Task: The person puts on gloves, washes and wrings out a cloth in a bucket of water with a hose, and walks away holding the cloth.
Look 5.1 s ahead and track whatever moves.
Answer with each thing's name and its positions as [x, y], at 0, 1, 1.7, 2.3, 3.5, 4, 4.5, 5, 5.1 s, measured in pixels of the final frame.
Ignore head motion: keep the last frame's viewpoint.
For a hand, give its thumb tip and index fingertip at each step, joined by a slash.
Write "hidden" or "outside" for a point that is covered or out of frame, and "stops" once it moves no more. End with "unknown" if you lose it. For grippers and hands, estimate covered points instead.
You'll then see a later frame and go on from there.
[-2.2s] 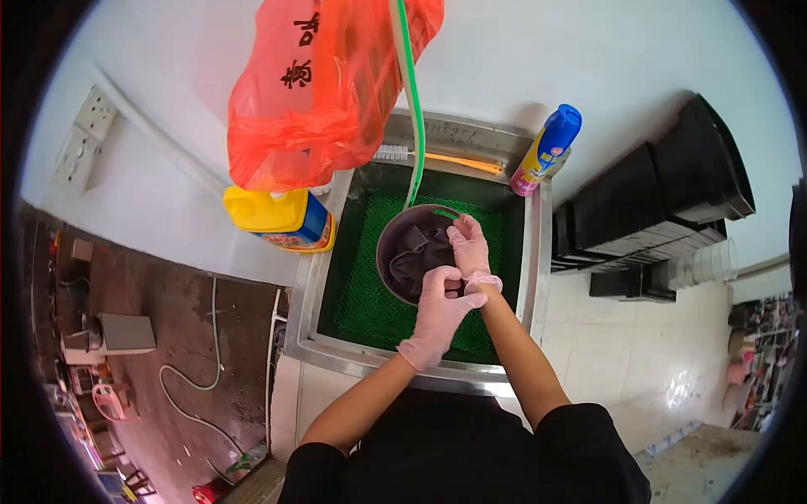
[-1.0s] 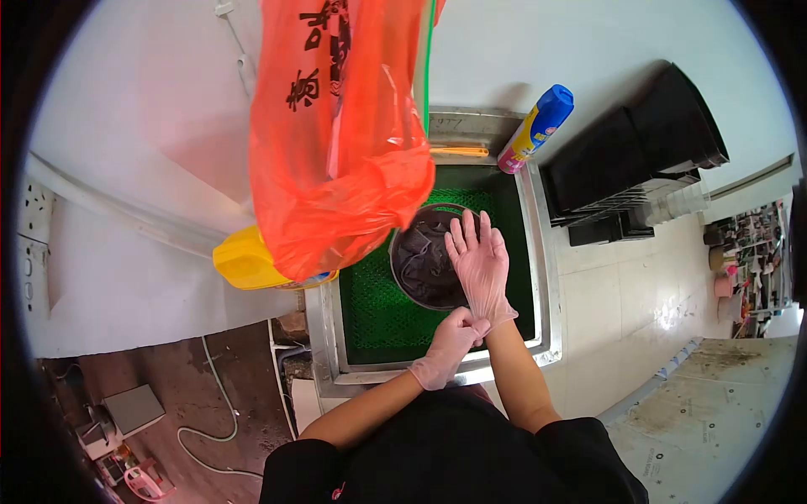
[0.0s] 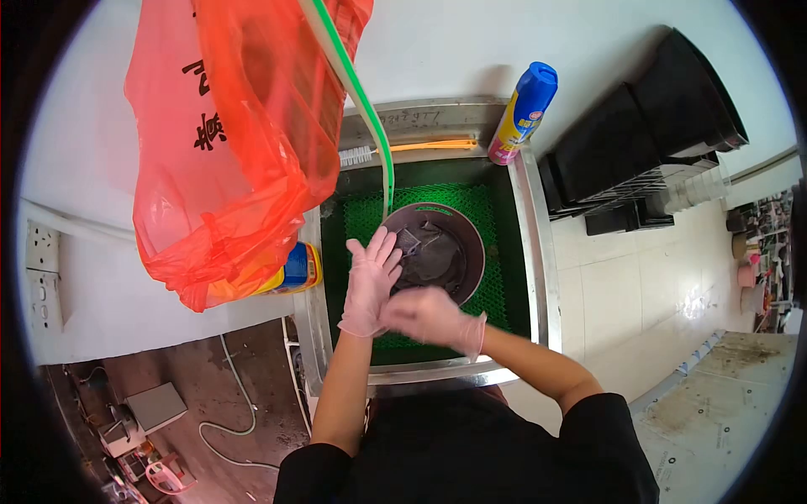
dark gray cloth: [430, 255] [419, 257] [411, 260] [413, 262] [419, 269] [409, 244] [415, 272] [410, 237] [419, 251]
left hand: [353, 240]/[383, 231] [432, 266]/[433, 252] [402, 246]/[415, 246] [408, 263]/[411, 246] [405, 274]/[405, 255] [406, 237]/[417, 227] [408, 273]/[403, 256] [403, 239]/[422, 238] [410, 243]/[424, 236]
right hand: [392, 322]/[386, 313] [412, 242]/[418, 237] [411, 262]/[410, 260] [432, 250]/[430, 237] [430, 275]/[425, 264] [406, 253]/[406, 242] [427, 273]/[428, 265] [405, 248]/[411, 242] [421, 234]/[427, 230]

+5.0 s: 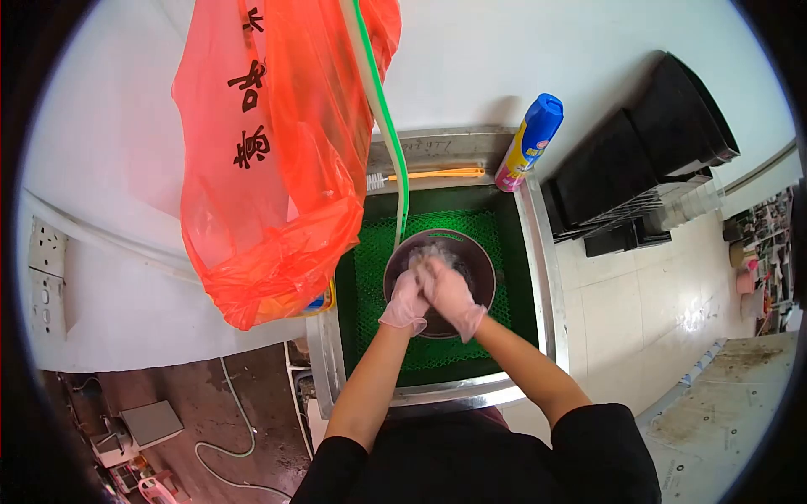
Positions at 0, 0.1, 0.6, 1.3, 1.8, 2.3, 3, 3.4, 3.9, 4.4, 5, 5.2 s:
dark gray cloth: [424, 262] [431, 276] [426, 290] [426, 277] [427, 296] [432, 282] [426, 275] [428, 273] [425, 290] [433, 274] [425, 290] [432, 272]
left hand: [418, 264]/[436, 263] [424, 268]/[437, 261] [413, 286]/[420, 284] [413, 270]/[428, 261] [410, 274]/[422, 268] [423, 267]/[435, 260] [420, 260]/[437, 256] [420, 273]/[428, 263] [431, 304]/[422, 283] [423, 264]/[435, 258] [431, 283]/[432, 276] [431, 265]/[445, 262]
right hand: [421, 273]/[426, 267] [434, 259]/[439, 255] [429, 290]/[426, 286] [435, 265]/[440, 258] [422, 290]/[416, 276] [437, 263]/[442, 251] [422, 292]/[424, 284] [443, 264]/[452, 264] [435, 305]/[431, 302] [432, 260]/[432, 253] [429, 298]/[424, 284] [420, 299]/[420, 281]

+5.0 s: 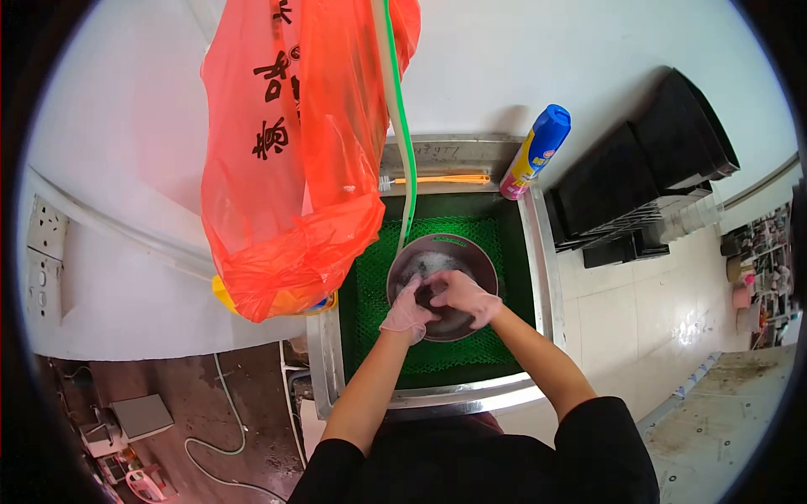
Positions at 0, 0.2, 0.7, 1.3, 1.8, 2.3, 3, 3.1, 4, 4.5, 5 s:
dark gray cloth: [427, 294] [437, 275] [435, 290] [436, 280] [443, 269] [442, 297] [445, 297] [444, 304] [438, 293] [429, 277] [433, 278]
left hand: [434, 287]/[435, 280] [435, 269]/[450, 266] [429, 285]/[433, 281] [419, 261]/[436, 264] [418, 269]/[418, 258] [434, 291]/[437, 272] [413, 300]/[426, 286] [416, 297]/[424, 286] [421, 274]/[418, 271] [419, 266]/[438, 265] [423, 269]/[436, 265]
right hand: [432, 301]/[427, 287] [425, 301]/[424, 284] [452, 275]/[448, 262] [437, 300]/[442, 281] [461, 271]/[466, 263] [454, 300]/[454, 280] [465, 299]/[475, 299] [463, 304]/[472, 302] [449, 280]/[441, 273] [437, 302]/[432, 291] [444, 270]/[447, 265]

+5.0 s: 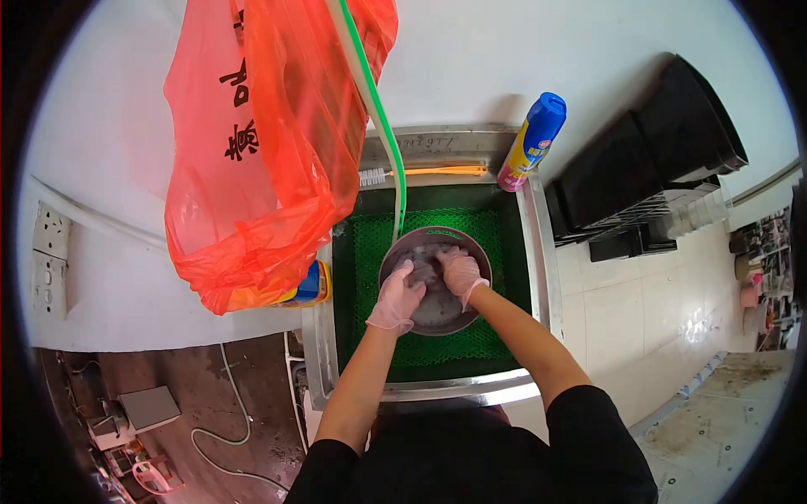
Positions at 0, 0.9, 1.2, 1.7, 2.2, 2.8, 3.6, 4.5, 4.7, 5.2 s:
dark gray cloth: [426, 271] [424, 276] [424, 292] [419, 271] [423, 293] [418, 258] [422, 280] [422, 288] [422, 270] [423, 283]
left hand: [414, 262]/[428, 258] [419, 266]/[435, 262] [421, 300]/[418, 284] [429, 264]/[438, 253] [420, 289]/[420, 272] [420, 261]/[436, 259] [414, 262]/[426, 259] [424, 288]/[416, 276] [410, 263]/[422, 257] [408, 279]/[417, 268]
right hand: [438, 263]/[442, 258] [431, 259]/[432, 255] [432, 299]/[430, 292] [420, 277]/[412, 263] [433, 287]/[432, 276] [418, 260]/[417, 260] [420, 291]/[410, 285] [417, 283]/[414, 275] [424, 274]/[424, 253] [427, 268]/[426, 253]

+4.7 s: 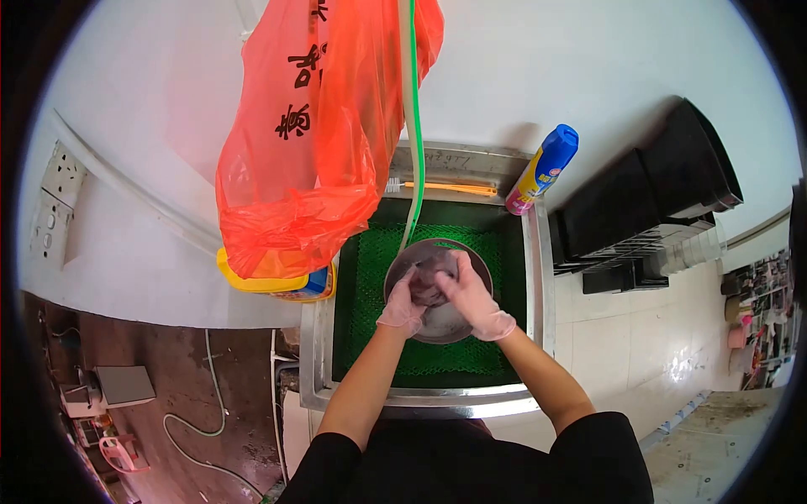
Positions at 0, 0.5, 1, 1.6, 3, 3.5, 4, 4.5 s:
dark gray cloth: [430, 277] [426, 292] [422, 296] [427, 286] [428, 293] [433, 280] [429, 306] [423, 289]
left hand: [418, 270]/[429, 266] [414, 285]/[424, 276] [421, 311]/[418, 283] [421, 296]/[423, 282] [412, 288]/[419, 284] [434, 280]/[446, 270] [427, 318]/[424, 295] [419, 272]/[431, 269]
right hand: [434, 280]/[435, 261] [431, 279]/[431, 264] [426, 288]/[418, 286] [437, 271]/[436, 251] [436, 298]/[431, 291] [433, 292]/[433, 275] [436, 299]/[437, 296] [434, 299]/[432, 290]

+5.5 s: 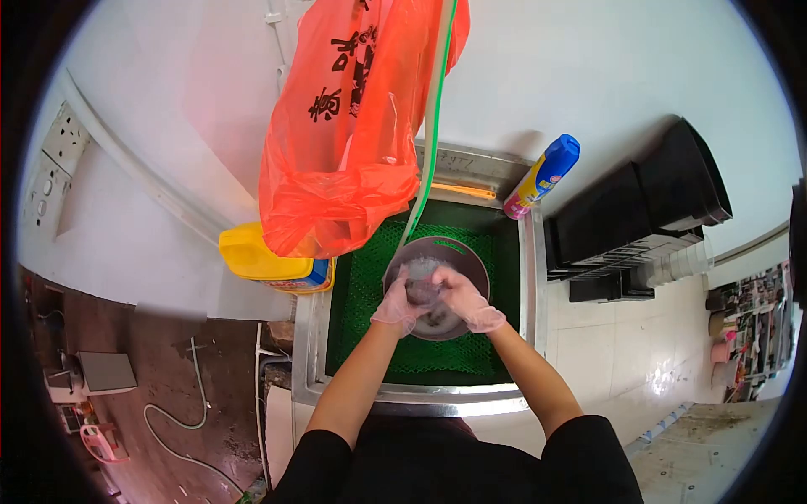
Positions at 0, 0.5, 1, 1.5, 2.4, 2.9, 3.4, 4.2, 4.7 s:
dark gray cloth: [421, 285] [435, 280] [446, 276] [439, 281] [427, 273] [420, 287] [426, 268] [424, 290] [430, 273]
left hand: [411, 270]/[426, 276] [433, 263]/[448, 264] [434, 267]/[432, 262] [413, 255]/[413, 250] [431, 266]/[436, 265] [412, 277]/[415, 277] [427, 270]/[435, 262] [424, 294]/[418, 275] [436, 288]/[437, 281]
right hand: [432, 298]/[427, 287] [441, 270]/[436, 268] [463, 266]/[464, 266] [466, 274]/[464, 261] [423, 276]/[423, 269] [427, 300]/[419, 291] [428, 276]/[426, 265] [430, 294]/[424, 285] [431, 267]/[432, 262]

